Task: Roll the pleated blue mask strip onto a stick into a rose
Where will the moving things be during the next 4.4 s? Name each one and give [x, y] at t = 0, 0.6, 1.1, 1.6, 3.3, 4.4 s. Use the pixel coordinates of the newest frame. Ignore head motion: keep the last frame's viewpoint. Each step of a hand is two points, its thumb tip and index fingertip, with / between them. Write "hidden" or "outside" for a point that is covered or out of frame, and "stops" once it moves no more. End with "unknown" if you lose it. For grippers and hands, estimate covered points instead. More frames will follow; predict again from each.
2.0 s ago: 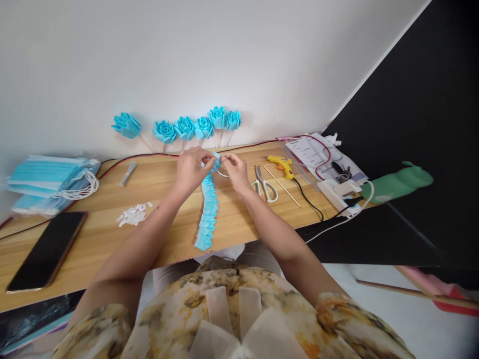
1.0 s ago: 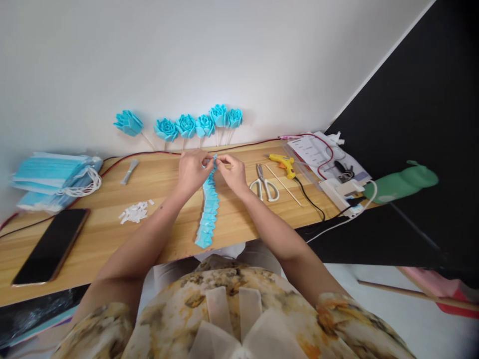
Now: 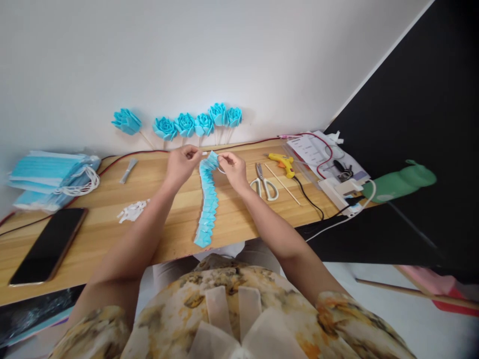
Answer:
wooden stick: [282, 184] [282, 184] [282, 184] [282, 184] [282, 184] [269, 176]
left hand: [199, 153]/[199, 158] [126, 199]/[125, 207] [138, 190]/[140, 184] [208, 156]/[209, 154] [181, 152]/[186, 153] [177, 216]/[184, 211]
right hand: [217, 158]/[215, 160] [217, 156]/[216, 161] [215, 157]/[215, 161] [217, 158]/[215, 159] [248, 138]/[240, 139] [287, 198]/[284, 200]

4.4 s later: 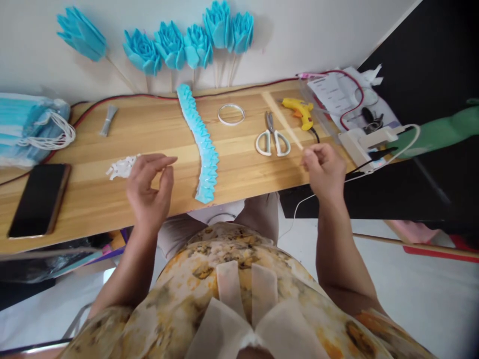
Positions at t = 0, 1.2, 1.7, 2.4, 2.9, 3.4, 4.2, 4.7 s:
wooden stick: [284, 123] [166, 201] [172, 200] [164, 199] [177, 202] [168, 208] stops
left hand: [172, 167]/[181, 162] [177, 199]/[186, 193] [187, 200]/[200, 195] [174, 200]/[190, 193] [186, 205]/[202, 199] [184, 211]/[195, 207] [187, 208]/[192, 207] [184, 208]/[192, 203]
right hand: [304, 150]/[298, 153] [219, 189]/[222, 193] [238, 192]/[224, 190] [212, 204]/[211, 202] [221, 203]/[219, 207] [222, 209]/[216, 209] [237, 201]/[228, 200] [229, 210]/[220, 209]

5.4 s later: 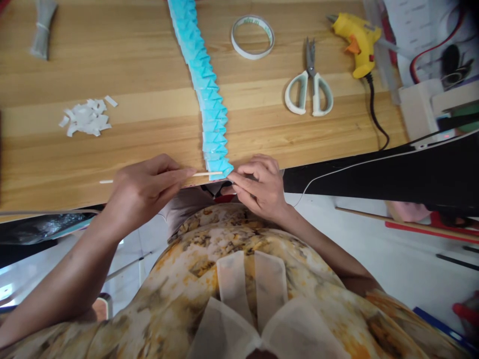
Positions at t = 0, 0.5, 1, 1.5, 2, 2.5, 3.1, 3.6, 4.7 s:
pleated blue mask strip: [205, 82] [205, 82] [205, 82] [205, 82] [205, 82] [204, 77] [202, 70] [204, 64] [204, 64]
wooden stick: [161, 177] [160, 177] [160, 178] [160, 175] [161, 172] [163, 167] [163, 166] [161, 167] [162, 157]
left hand: [183, 182]/[195, 175] [185, 181]/[196, 175] [190, 183]/[195, 177] [187, 175]/[189, 176] [186, 174]/[190, 172] [181, 169]/[190, 167] [183, 170]/[192, 167] [182, 170]/[190, 170] [181, 157]/[187, 159]
right hand: [237, 184]/[224, 178] [234, 185]/[222, 180] [251, 176]/[240, 170] [248, 162]/[234, 154] [236, 174]/[224, 168] [233, 172]/[228, 167] [220, 171]/[213, 168] [237, 159]/[226, 148] [243, 153]/[230, 149]

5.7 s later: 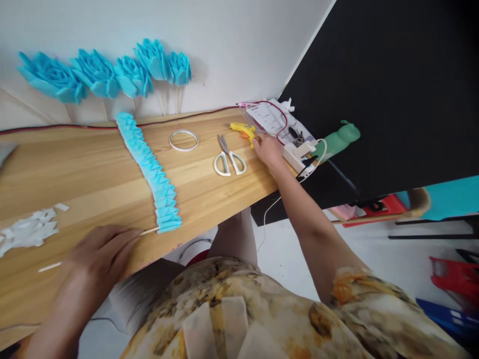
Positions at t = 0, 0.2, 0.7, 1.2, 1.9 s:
yellow hot glue gun: [245, 131] [243, 130] [221, 113] [196, 121] [173, 126]
left hand: [130, 243]/[138, 236] [133, 239]/[139, 233] [135, 237]/[141, 232] stops
right hand: [254, 140]/[255, 139] [248, 141]/[250, 140] [220, 135]/[225, 130] [202, 139]/[202, 136] [169, 126]/[175, 137]

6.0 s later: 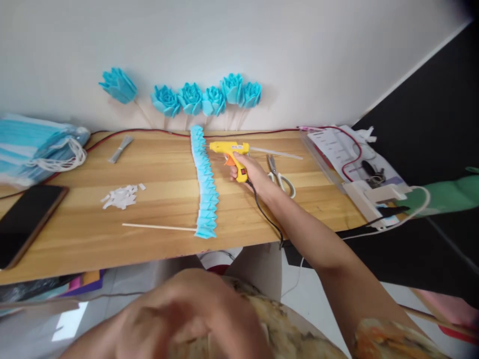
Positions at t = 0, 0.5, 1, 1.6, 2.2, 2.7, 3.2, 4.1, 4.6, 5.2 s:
yellow hot glue gun: [231, 153] [228, 153] [243, 142] [259, 158] [296, 129] [251, 140] [279, 145] [234, 188] [235, 188] [233, 203]
white-handled scissors: [278, 177] [278, 177] [278, 177] [279, 157] [280, 144] [292, 150] stops
right hand: [230, 148]/[228, 161] [227, 154]/[222, 155] [247, 140]/[241, 140] [266, 156]/[255, 160] [302, 126]/[290, 131] [253, 139]/[254, 142] [279, 137]/[269, 148] [230, 187]/[225, 192] [239, 182]/[226, 193] [231, 210]/[226, 216]

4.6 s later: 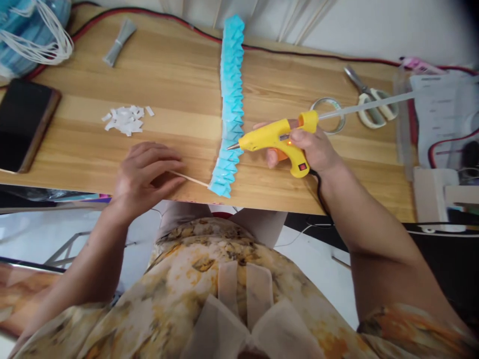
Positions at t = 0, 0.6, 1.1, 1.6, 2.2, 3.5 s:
yellow hot glue gun: [277, 139] [268, 160] [263, 163] [260, 167] stops
left hand: [184, 177]/[183, 168] [185, 177]/[186, 172] [185, 177]/[186, 172] [185, 176]/[186, 172] [167, 164]/[170, 167] [160, 155]/[161, 171]
right hand: [291, 130]/[259, 144] [265, 169]/[251, 174] [261, 175]/[248, 176] [255, 180]/[242, 173] [253, 182]/[243, 177] [250, 181]/[247, 181]

